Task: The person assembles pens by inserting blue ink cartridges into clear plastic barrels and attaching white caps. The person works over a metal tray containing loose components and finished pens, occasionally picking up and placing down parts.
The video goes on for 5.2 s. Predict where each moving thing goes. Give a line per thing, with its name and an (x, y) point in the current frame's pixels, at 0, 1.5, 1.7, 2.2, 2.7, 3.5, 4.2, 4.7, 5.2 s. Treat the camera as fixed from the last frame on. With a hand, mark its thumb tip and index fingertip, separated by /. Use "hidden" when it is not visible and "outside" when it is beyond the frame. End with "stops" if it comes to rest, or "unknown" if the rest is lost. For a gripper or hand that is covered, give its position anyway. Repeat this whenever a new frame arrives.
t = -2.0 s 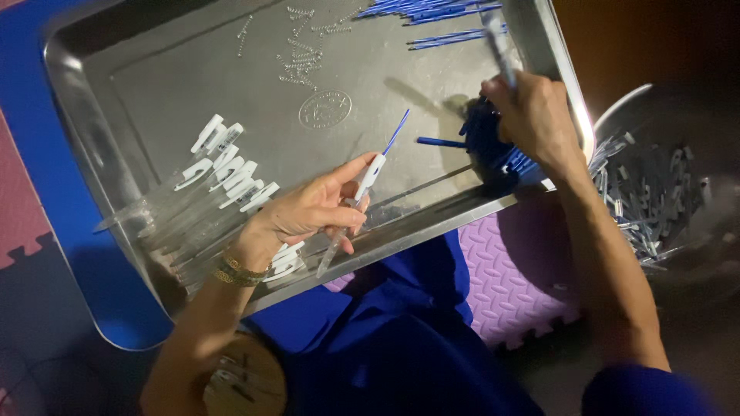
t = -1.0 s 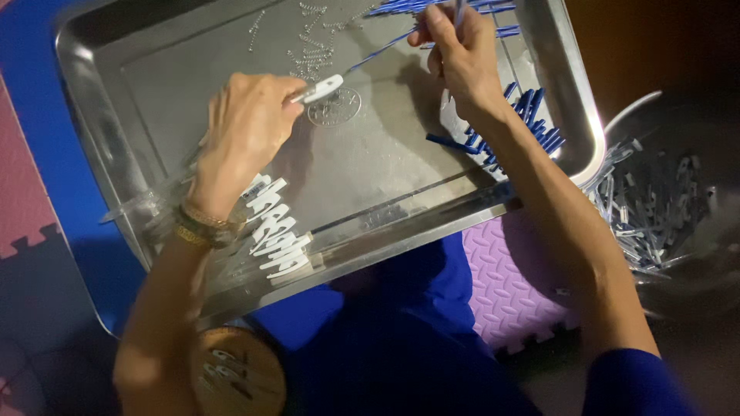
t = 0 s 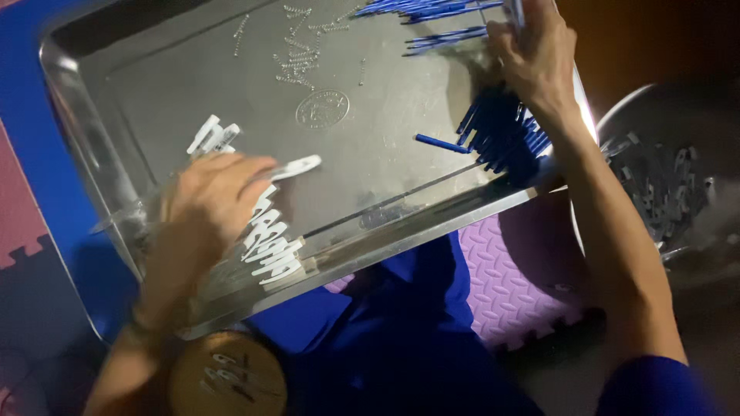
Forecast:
clear pen with white clip and blue button: (516, 16) (623, 76) outside hidden hidden (413, 185) (409, 152) (465, 67) (460, 122)
clear pen with white clip: hidden hidden hidden hidden hidden (379, 157) (374, 174) (362, 154) (350, 160)
clear pen with white clip: hidden hidden hidden hidden hidden (376, 151) (351, 153) stops
clear pen with white clip: hidden hidden hidden hidden hidden (376, 159) (388, 196) stops
left hand: (268, 176)/(269, 164) (219, 224)/(187, 175) (220, 216)/(197, 160) (248, 285)/(207, 183) (312, 246)/(310, 180) (326, 200)/(316, 161) (361, 180)/(355, 162) (367, 182)/(375, 146) (357, 168)/(361, 143)
right hand: (500, 29)/outside (605, 94)/(604, 105) outside (603, 231)/(607, 235) (612, 252)/(618, 264) (424, 189)/(434, 184) (409, 177)/(411, 156) (427, 87)/(410, 97) (387, 138)/(404, 124)

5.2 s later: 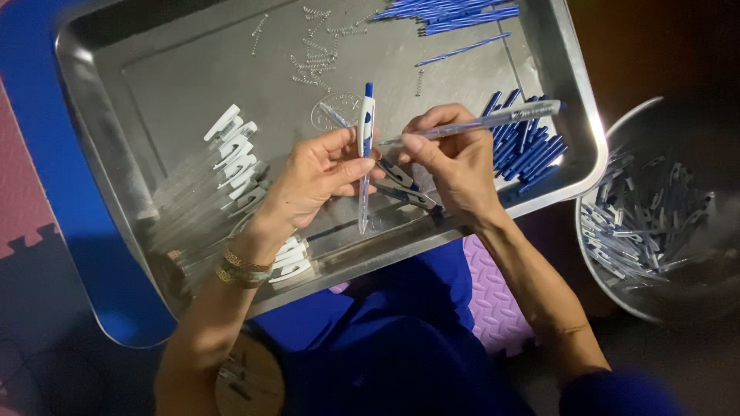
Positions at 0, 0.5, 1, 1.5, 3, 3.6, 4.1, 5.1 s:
clear pen with white clip and blue button: (480, 122) (474, 133) (438, 214) (419, 82) (414, 66) (431, 57) (478, 15) (465, 12)
clear pen with white clip: (365, 157) (368, 161) (368, 165) (371, 185) (367, 201) (365, 210) (356, 212) (353, 209)
dark blue pen plunger tube: hidden hidden hidden hidden (392, 126) (397, 127) (428, 81) (442, 96)
thin blue ink refill: hidden hidden hidden hidden hidden hidden (387, 140) (402, 111)
left hand: (372, 165)/(377, 141) (381, 170)/(381, 147) (380, 163)/(378, 147) (384, 188)/(390, 139) (383, 198)/(386, 129) (384, 207)/(396, 143) (373, 204)/(390, 140) (372, 198)/(384, 142)
right hand: (404, 136)/(422, 123) (389, 146)/(403, 138) (375, 171)/(377, 169) (395, 115)/(384, 104) (395, 93)/(404, 110) (401, 85)/(410, 105) (438, 39)/(444, 61) (438, 47)/(444, 73)

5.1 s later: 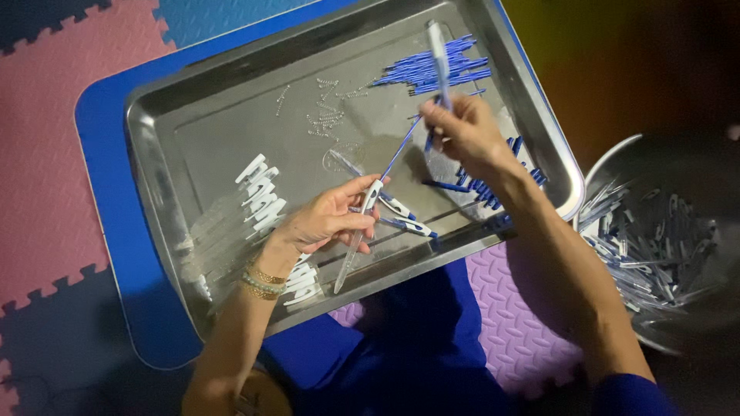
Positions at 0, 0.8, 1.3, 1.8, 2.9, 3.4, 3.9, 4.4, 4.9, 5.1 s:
clear pen with white clip and blue button: (442, 75) (495, 99) (419, 107) (383, 117) (369, 176) (378, 166) (373, 107) (402, 74) (407, 117) (406, 118)
clear pen with white clip: (358, 235) (350, 227) (301, 133) (267, 114) hidden hidden hidden hidden hidden hidden
clear pen with white clip: (373, 187) (373, 187) (373, 187) (373, 187) (367, 185) (368, 192) (364, 172) (328, 176) (311, 167) (311, 167)
thin blue ink refill: (399, 153) (451, 104) (447, 103) (447, 103) (447, 103) (447, 103) hidden hidden hidden hidden
left hand: (374, 224)/(385, 178) (371, 209)/(375, 172) (323, 129)/(322, 129) (287, 111)/(298, 120) (278, 258)/(249, 210) (369, 195)/(365, 192) (362, 188)/(362, 173) (337, 171)/(348, 156) (323, 168)/(337, 155) (325, 168)/(339, 158)
right hand: (423, 101)/(430, 121) (494, 125)/(503, 119) (423, 141)/(429, 127) (397, 135)/(397, 128) (383, 201)/(380, 173) (392, 202)/(386, 166) (365, 140)/(373, 131) (402, 78)/(372, 112) (343, 149)/(357, 141) (337, 146)/(350, 138)

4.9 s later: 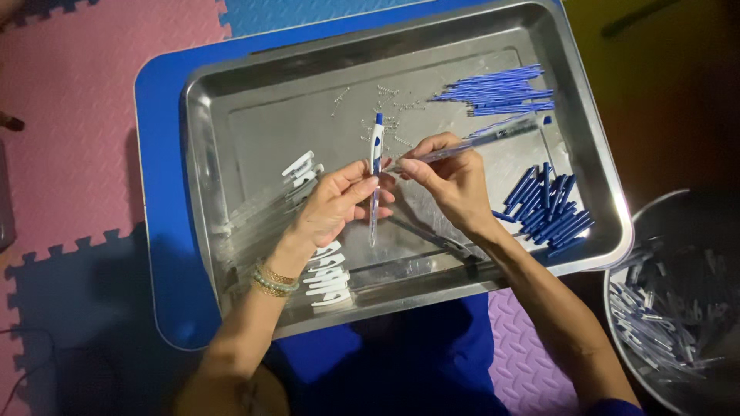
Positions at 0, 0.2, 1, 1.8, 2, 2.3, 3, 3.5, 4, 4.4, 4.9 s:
clear pen with white clip and blue button: (474, 141) (475, 143) (467, 156) (453, 119) (440, 114) (514, 87) (605, 126) (559, 135) (581, 145) (533, 196) (489, 217)
clear pen with white clip: (376, 179) (378, 180) (381, 185) (389, 207) (392, 221) (394, 240) (392, 269) (398, 257) (399, 249) (396, 246) (388, 223)
dark blue pen plunger tube: hidden hidden hidden hidden (414, 163) (454, 133) (535, 161) (490, 180) (517, 188) (515, 199) hidden
thin blue ink refill: hidden hidden hidden hidden hidden (431, 169) (486, 203) (452, 222) (459, 247) (459, 247) (459, 236)
left hand: (378, 178)/(390, 166) (380, 179)/(393, 170) (389, 189)/(389, 162) (397, 208)/(409, 191) (403, 228)/(414, 185) (402, 243)/(418, 186) (409, 270)/(436, 216) (421, 256)/(429, 206) (424, 243)/(423, 197) (419, 239)/(419, 197) (409, 218)/(416, 204)
right hand: (402, 163)/(416, 156) (398, 160)/(412, 153) (382, 166)/(393, 166) (411, 145)/(400, 148) (412, 138)/(412, 159) (472, 99)/(468, 116) (558, 137)/(547, 144) (513, 152)/(502, 155) (541, 160)/(532, 161) (534, 203)/(531, 184) (484, 240)/(487, 231)

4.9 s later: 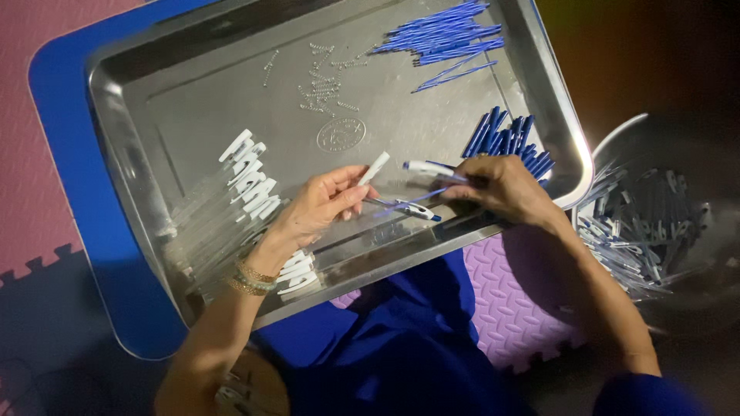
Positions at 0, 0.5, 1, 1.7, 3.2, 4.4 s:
clear pen with white clip and blue button: (449, 174) (482, 71) (438, 74) (376, 89) (418, 206) (453, 141)
clear pen with white clip: (347, 196) (347, 196) (322, 156) (267, 123) hidden hidden
clear pen with white clip: (388, 205) (388, 205) (388, 205) (388, 205) (384, 198) (350, 174)
thin blue ink refill: (416, 200) (444, 89) (442, 67) stops
left hand: (365, 188)/(372, 172) (367, 188)/(372, 202) (335, 159)/(340, 139) (297, 125)/(306, 124) (253, 209)/(235, 166) (352, 175)/(367, 162)
right hand: (446, 199)/(448, 189) (474, 90)/(478, 93) (417, 97)/(408, 110) (350, 120)/(345, 129) (424, 221)/(416, 196) (377, 156)/(389, 143)

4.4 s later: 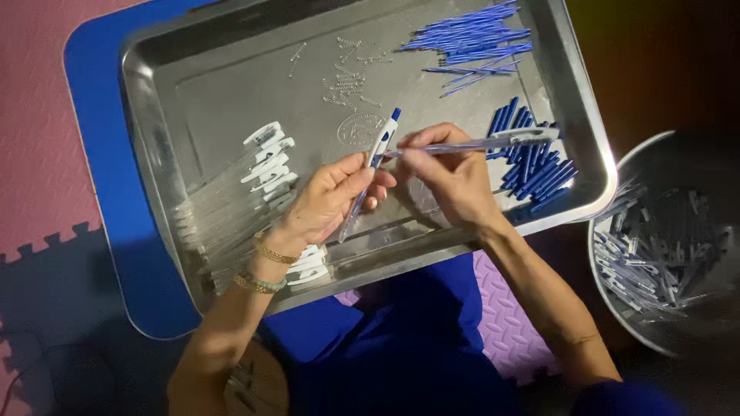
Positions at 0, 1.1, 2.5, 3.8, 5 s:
clear pen with white clip and blue button: (476, 144) (453, 217) (496, 125) (441, 102) (498, 55)
clear pen with white clip: (370, 171) (375, 181) (371, 222) (272, 133) (237, 185)
thin blue ink refill: hidden hidden hidden (378, 132) (465, 85)
left hand: (372, 173)/(387, 160) (388, 186)/(391, 159) (388, 216)/(392, 159) (298, 134)/(314, 140) (267, 177)/(273, 163)
right hand: (399, 154)/(411, 143) (386, 189)/(395, 182) (503, 133)/(505, 127) (408, 130)/(407, 151) (496, 68)/(498, 87)

